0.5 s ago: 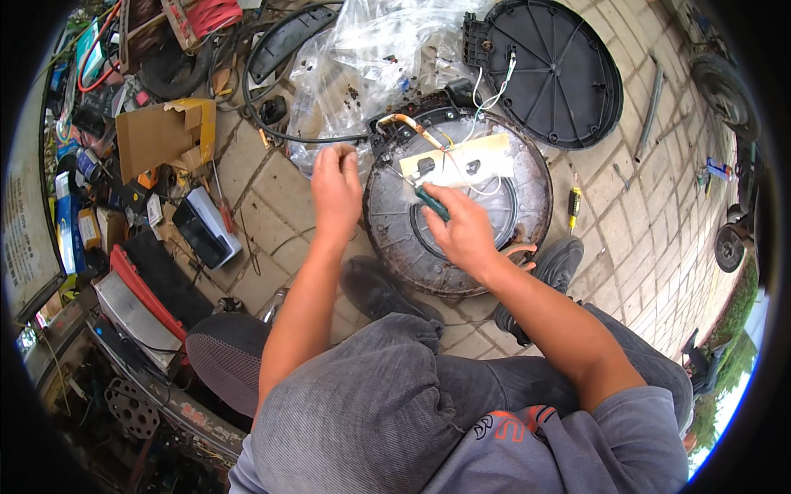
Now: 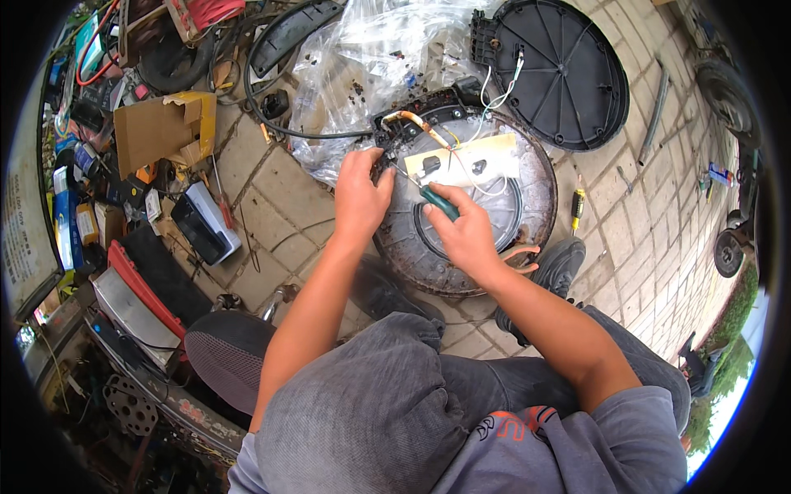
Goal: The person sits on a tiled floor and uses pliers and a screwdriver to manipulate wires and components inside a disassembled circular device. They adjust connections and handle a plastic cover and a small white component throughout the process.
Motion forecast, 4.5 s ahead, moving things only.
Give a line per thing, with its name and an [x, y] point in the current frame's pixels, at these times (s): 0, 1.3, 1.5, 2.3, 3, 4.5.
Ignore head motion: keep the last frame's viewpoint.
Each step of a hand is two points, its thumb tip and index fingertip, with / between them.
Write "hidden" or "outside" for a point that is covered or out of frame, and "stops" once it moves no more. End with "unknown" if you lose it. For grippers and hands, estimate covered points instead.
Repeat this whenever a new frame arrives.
green-handled screwdriver: [428, 193] [411, 191] [419, 196] [452, 191] [444, 181] [431, 187]
left hand: [389, 171]/[380, 153] [362, 154]/[364, 144] [361, 157]/[362, 140] [377, 175]/[375, 158] [409, 185]/[406, 168] [387, 173]/[386, 164]
right hand: [425, 209]/[428, 183] [414, 211]/[415, 183] [422, 211]/[421, 184] [464, 211]/[460, 191] [458, 196]/[454, 176] [438, 204]/[435, 184]

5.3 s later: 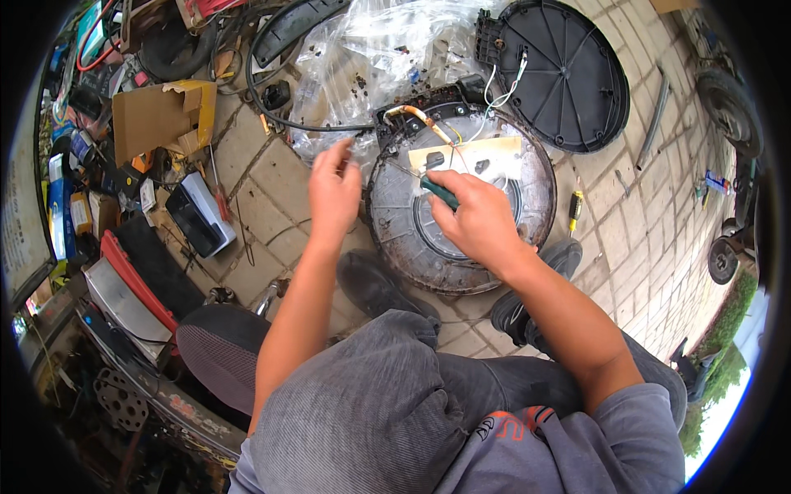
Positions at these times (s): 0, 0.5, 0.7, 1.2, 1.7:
left hand: [352, 158]/[348, 144] [379, 163]/[376, 153] [379, 163]/[377, 152] [377, 161]/[376, 153] [374, 152]/[371, 153]

